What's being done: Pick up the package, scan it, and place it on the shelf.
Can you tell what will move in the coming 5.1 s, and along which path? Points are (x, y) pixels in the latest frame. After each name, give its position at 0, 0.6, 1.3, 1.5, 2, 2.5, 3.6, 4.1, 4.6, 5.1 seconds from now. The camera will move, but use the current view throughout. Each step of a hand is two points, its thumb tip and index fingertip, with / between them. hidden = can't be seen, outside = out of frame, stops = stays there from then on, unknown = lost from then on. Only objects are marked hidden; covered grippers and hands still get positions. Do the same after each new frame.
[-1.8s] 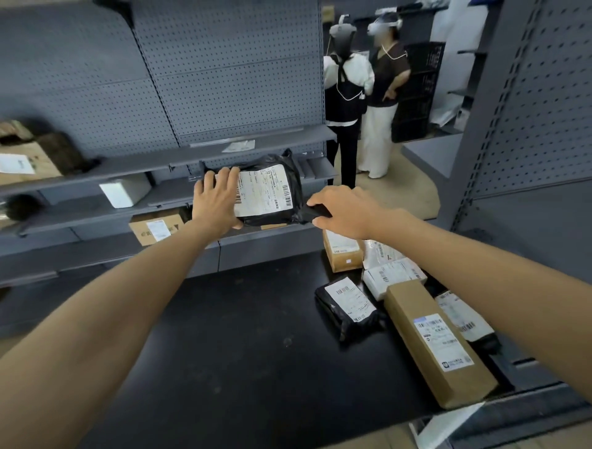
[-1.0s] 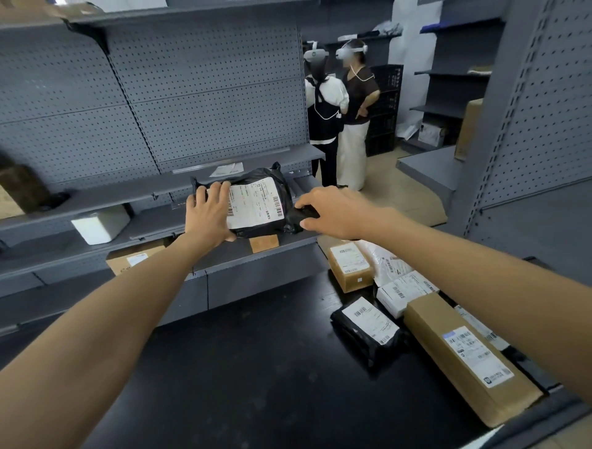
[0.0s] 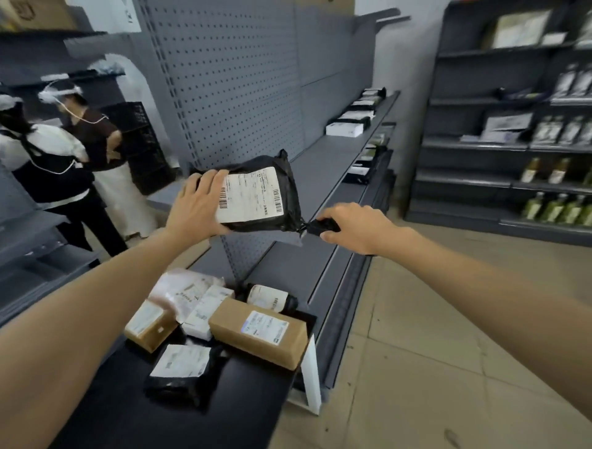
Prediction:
larger black plastic mailer with white label: (253, 195) (488, 184) (452, 162) (446, 164) (427, 157) (379, 166) (373, 152) (381, 152) hidden hidden
black handheld barcode scanner: (322, 226) (574, 197) (483, 164) (467, 171) (438, 164) (388, 177) (376, 163) (393, 179) (445, 221) (407, 280)
left hand: (232, 233)/(222, 176) (454, 214)/(456, 162) (432, 184)/(428, 157) (428, 186)/(424, 162) (414, 184)/(399, 168) (374, 197)/(353, 192) (369, 179)/(356, 179) (410, 208)/(396, 206) (487, 253)/(478, 252) (469, 316)/(460, 320)
right hand: (321, 233)/(318, 220) (574, 202)/(566, 188) (481, 165)/(477, 161) (467, 171)/(463, 169) (438, 165)/(433, 165) (391, 176)/(384, 178) (379, 161)/(371, 164) (398, 177)/(389, 182) (448, 217)/(439, 224) (408, 273)/(400, 283)

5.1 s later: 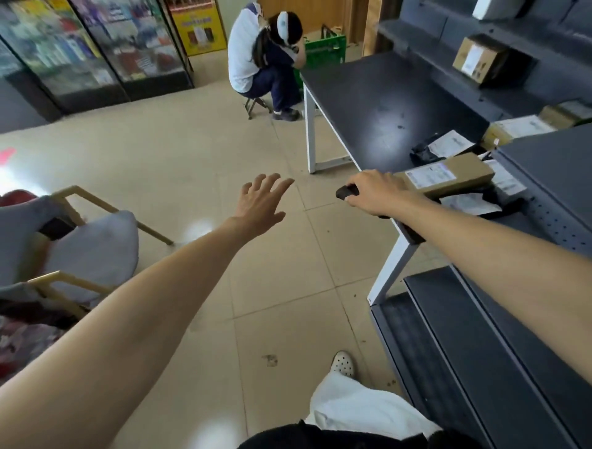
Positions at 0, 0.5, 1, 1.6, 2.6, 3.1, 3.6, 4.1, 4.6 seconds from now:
black handheld barcode scanner: (347, 192) (370, 122) (399, 93) (468, 110) (475, 123) (445, 90) outside outside outside
smaller black plastic mailer with white label: (446, 147) (446, 147) (446, 147) (446, 147) (428, 136) (423, 103) outside outside outside
left hand: (282, 213)/(288, 176) (308, 136)/(308, 120) (343, 101)/(352, 89) (412, 113)/(444, 98) (415, 128)/(456, 129) (405, 103)/(443, 92) outside outside (465, 10)/outside
right hand: (351, 195)/(352, 189) (364, 125)/(366, 121) (392, 93)/(399, 92) (467, 109)/(473, 112) (470, 120)/(482, 125) (440, 86)/(455, 89) outside outside outside

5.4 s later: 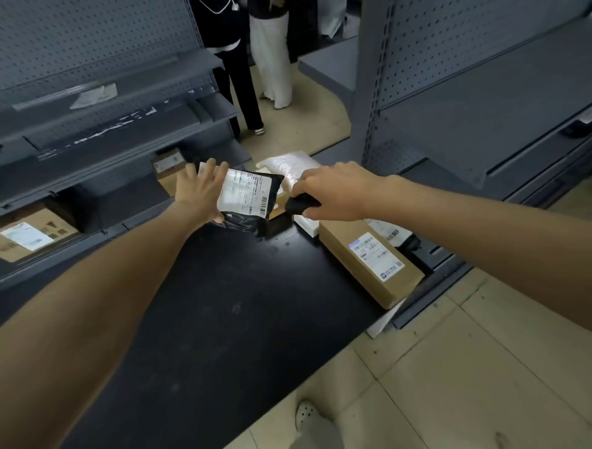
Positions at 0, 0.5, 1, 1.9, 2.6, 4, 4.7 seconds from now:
black handheld barcode scanner: (301, 204) (506, 308) outside outside outside outside outside
smaller black plastic mailer with white label: (243, 198) (436, 309) outside outside outside outside hidden
left hand: (224, 225)/(223, 161) (368, 318)/(374, 240) outside outside outside outside outside
right hand: (301, 205)/(292, 193) (518, 321)/(488, 290) outside outside outside outside outside

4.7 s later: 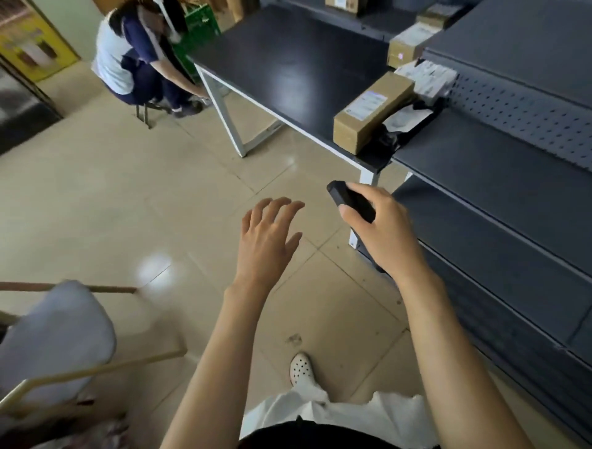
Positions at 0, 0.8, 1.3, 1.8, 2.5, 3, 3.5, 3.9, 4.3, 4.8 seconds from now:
black handheld barcode scanner: (352, 201) (326, 45) (367, 29) (392, 35) (387, 32) outside outside outside outside outside
small brown cardboard box with white label: (413, 43) (413, 43) (413, 43) (413, 43) (405, 40) outside outside outside outside outside
left hand: (296, 237)/(297, 206) (300, 93)/(303, 75) (340, 58)/(349, 49) (392, 48)/(404, 34) (387, 57)/(401, 25) (359, 28)/outside outside outside outside (337, 14)/outside
right hand: (346, 204)/(349, 182) (320, 41)/(325, 34) (360, 23)/(369, 20) (387, 30)/(397, 33) (382, 26)/(394, 28) outside outside outside outside outside

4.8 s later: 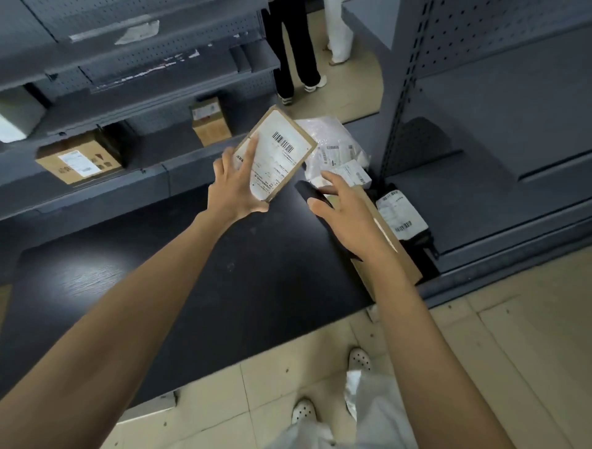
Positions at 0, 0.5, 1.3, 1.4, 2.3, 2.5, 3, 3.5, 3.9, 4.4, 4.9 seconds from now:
black handheld barcode scanner: (314, 196) (380, 279) outside outside outside outside outside outside outside outside outside
small brown cardboard box with white label: (275, 154) (372, 229) outside outside outside outside outside outside outside outside hidden
left hand: (267, 208)/(253, 137) (336, 281)/(357, 209) outside outside outside outside outside outside outside outside outside
right hand: (310, 198)/(321, 171) (375, 277)/(387, 252) outside outside outside outside outside outside outside outside outside

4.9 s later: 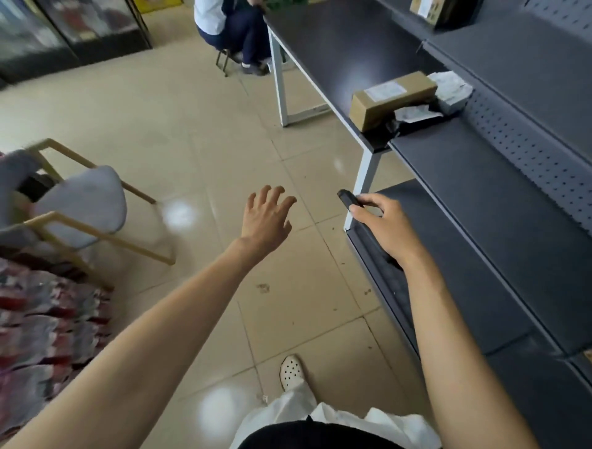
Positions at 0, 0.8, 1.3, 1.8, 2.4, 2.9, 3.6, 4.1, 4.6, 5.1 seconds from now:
black handheld barcode scanner: (353, 203) (329, 60) (363, 19) (402, 29) (442, 64) (407, 33) outside outside outside outside
long brown cardboard box with white label: (392, 99) (392, 99) (392, 99) (392, 99) (386, 99) (372, 75) outside outside outside outside
left hand: (286, 221)/(291, 197) (288, 87)/(293, 73) (329, 31)/(335, 27) (376, 34)/(389, 34) (407, 79)/(424, 88) (367, 57)/(397, 56) outside outside outside outside
right hand: (351, 203)/(352, 196) (327, 56)/(329, 57) (361, 13)/(365, 16) (399, 22)/(404, 29) (439, 56)/(445, 72) (404, 26)/(412, 37) outside outside outside outside

